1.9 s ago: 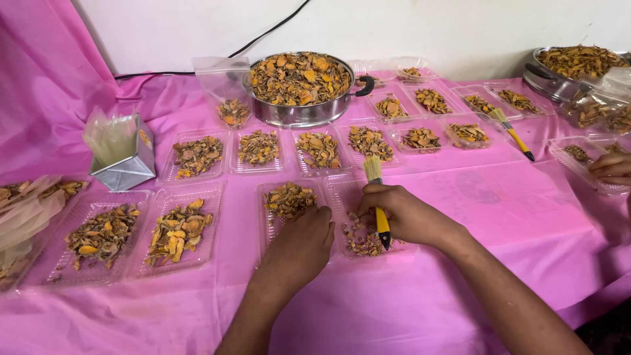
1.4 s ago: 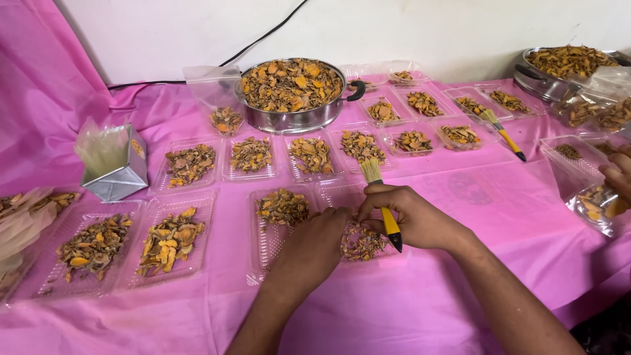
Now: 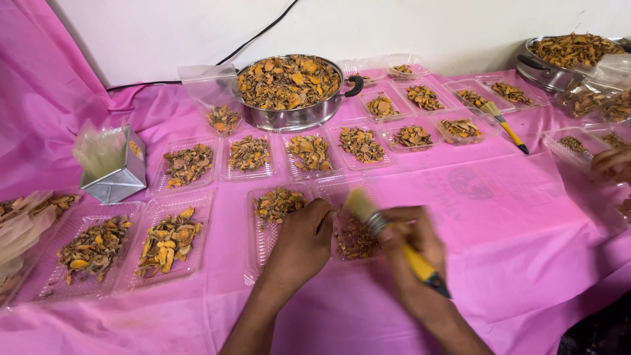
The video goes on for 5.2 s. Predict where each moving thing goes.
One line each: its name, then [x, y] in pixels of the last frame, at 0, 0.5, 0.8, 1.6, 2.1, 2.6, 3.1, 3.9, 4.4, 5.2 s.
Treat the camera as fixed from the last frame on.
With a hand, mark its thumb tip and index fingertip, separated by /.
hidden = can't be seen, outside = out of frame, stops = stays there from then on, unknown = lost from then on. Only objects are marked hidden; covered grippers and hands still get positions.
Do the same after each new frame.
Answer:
yellow-handled paintbrush with black tip: [398, 245] [407, 243] [363, 217] [394, 237] [390, 246] [394, 248] [393, 206] [400, 203] [391, 211] [387, 210]
left hand: [327, 217]/[323, 231] [327, 220]/[323, 234] [329, 221]/[336, 228] [334, 222]/[332, 231] [327, 225]/[330, 230] [316, 215]/[311, 223] [271, 205]/[275, 210] [310, 214]/[317, 218] [315, 219]/[319, 216] [354, 233]/[362, 229]
right hand: [387, 230]/[383, 219] [392, 230]/[383, 225] [348, 214]/[337, 208] [378, 229]/[383, 197] [376, 241]/[370, 223] [376, 244]/[368, 234] [383, 222]/[371, 217] [375, 225]/[377, 222] [381, 232]/[375, 226] [368, 230]/[368, 229]

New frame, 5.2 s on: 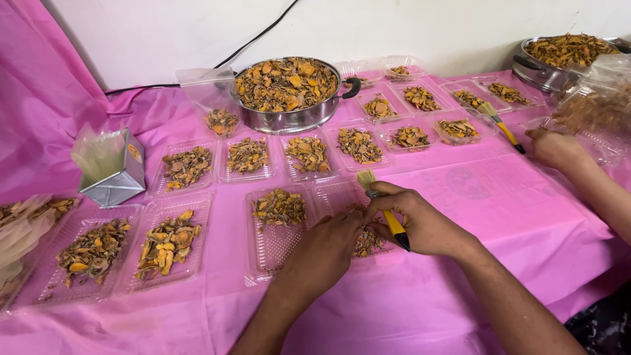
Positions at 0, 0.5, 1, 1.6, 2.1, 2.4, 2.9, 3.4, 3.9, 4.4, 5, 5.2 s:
yellow-handled paintbrush with black tip: [385, 211] [388, 213] [388, 215] [398, 242] [392, 273] [399, 264] [402, 252] [409, 211] [381, 215] [393, 215] [379, 215] [378, 218]
left hand: [352, 234]/[360, 230] [358, 228]/[358, 229] [340, 228]/[343, 228] [338, 228]/[334, 230] [336, 233]/[333, 230] [332, 230]/[330, 229] [342, 232]/[336, 230] [280, 212]/[283, 214] [276, 216]/[279, 225] [340, 227]/[345, 230] stops
right hand: [366, 232]/[366, 231] [365, 226]/[360, 217] [363, 221]/[361, 216] [379, 236]/[387, 205] [375, 261]/[362, 258] [382, 256]/[374, 247] [387, 248]/[383, 233] [393, 210]/[372, 214] [362, 237]/[363, 241] [372, 232]/[371, 233] [347, 221]/[346, 217] [347, 224]/[345, 221]

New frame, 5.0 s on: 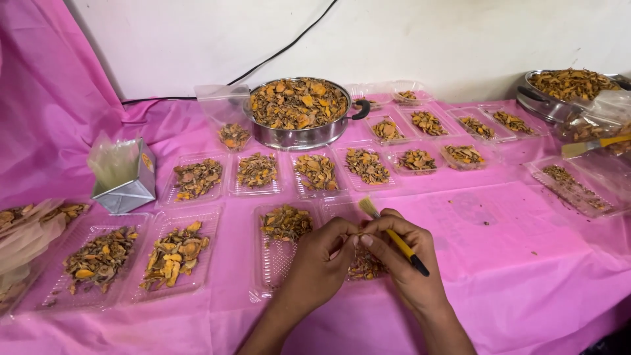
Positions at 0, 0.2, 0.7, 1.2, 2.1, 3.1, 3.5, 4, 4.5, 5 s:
yellow-handled paintbrush with black tip: [393, 236] [392, 239] [401, 287] [412, 271] [385, 256] [417, 232] [388, 233] [400, 233] [398, 239] [400, 288]
left hand: [356, 240]/[361, 243] [355, 242]/[359, 247] [341, 244]/[342, 246] [340, 242]/[340, 247] [351, 256]/[348, 259] [287, 225]/[290, 235] [305, 240]/[312, 243] [350, 244]/[349, 252] [361, 255]/[360, 258] [335, 251]/[333, 250]
right hand: [361, 240]/[360, 236] [361, 243]/[359, 240] [383, 279]/[384, 259] [395, 256]/[385, 249] [359, 249]/[359, 246] [411, 231]/[378, 239] [370, 248]/[380, 252] [374, 246]/[372, 246] [368, 250]/[368, 245] [380, 274]/[372, 273]

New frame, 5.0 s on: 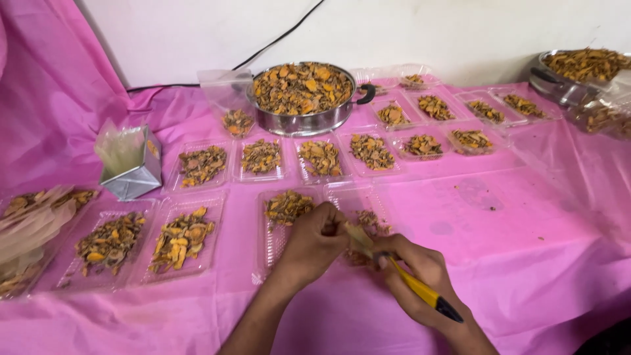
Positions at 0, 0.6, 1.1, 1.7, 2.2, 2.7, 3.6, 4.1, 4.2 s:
yellow-handled paintbrush with black tip: [402, 273] [376, 243] [391, 241] [405, 272] [419, 271] [443, 248] [375, 248] [405, 236] [404, 237]
left hand: [338, 236]/[335, 236] [338, 238]/[334, 237] [354, 230]/[357, 235] [343, 231]/[339, 237] [316, 219]/[317, 211] [282, 212]/[302, 207] [336, 245]/[335, 245] [362, 242]/[359, 246] [360, 239]/[362, 243]
right hand: [382, 259]/[374, 258] [360, 239]/[353, 224] [362, 230]/[358, 223] [386, 257]/[388, 235] [393, 253]/[387, 245] [413, 233]/[395, 230] [346, 261]/[344, 260] [372, 234]/[362, 231] [369, 234]/[363, 229]

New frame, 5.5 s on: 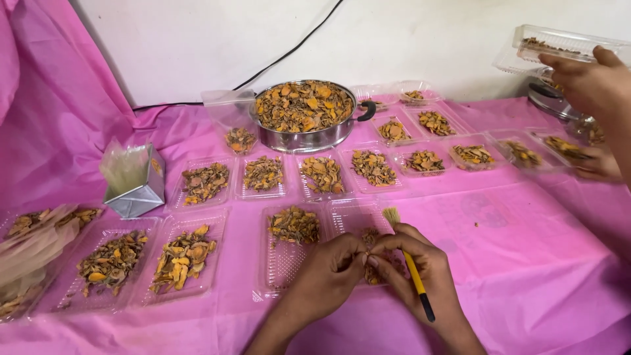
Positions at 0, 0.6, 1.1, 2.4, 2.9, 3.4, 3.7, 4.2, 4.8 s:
yellow-handled paintbrush with black tip: [410, 264] [412, 267] [409, 269] [420, 293] [385, 269] [397, 268] [396, 273] [404, 279] [420, 288]
left hand: [363, 258]/[364, 269] [366, 267]/[363, 274] [364, 266]/[359, 276] [349, 258]/[351, 261] [349, 259]/[349, 266] [364, 256]/[364, 261] [361, 275]/[358, 270] [362, 276]/[363, 274] [355, 279]/[350, 272]
right hand: [371, 260]/[372, 255] [372, 263]/[373, 256] [371, 262]/[370, 260] [401, 283]/[403, 264] [365, 257]/[357, 251] [370, 256]/[367, 256] [368, 261]/[370, 256] [371, 269]/[371, 268] [398, 270]/[391, 241]

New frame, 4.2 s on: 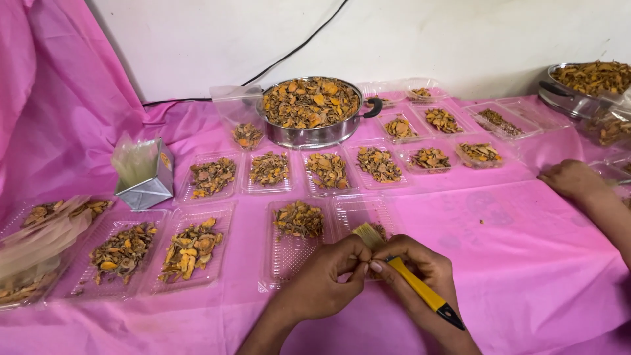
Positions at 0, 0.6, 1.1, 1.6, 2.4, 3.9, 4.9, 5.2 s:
yellow-handled paintbrush with black tip: [407, 275] [423, 284] [412, 304] [446, 269] [408, 251] [405, 249] [444, 258] [445, 262]
left hand: [366, 272]/[366, 269] [359, 274]/[354, 267] [361, 268]/[360, 263] [287, 219]/[286, 234] [335, 258]/[342, 224] [345, 253]/[342, 242] [364, 277]/[372, 267] [364, 276]/[377, 266]
right hand: [375, 264]/[374, 264] [401, 266]/[395, 237] [394, 298]/[383, 274] [421, 261]/[420, 246] [400, 251]/[392, 254] [403, 261]/[392, 259] [425, 256]/[423, 257] [424, 258]/[422, 258]

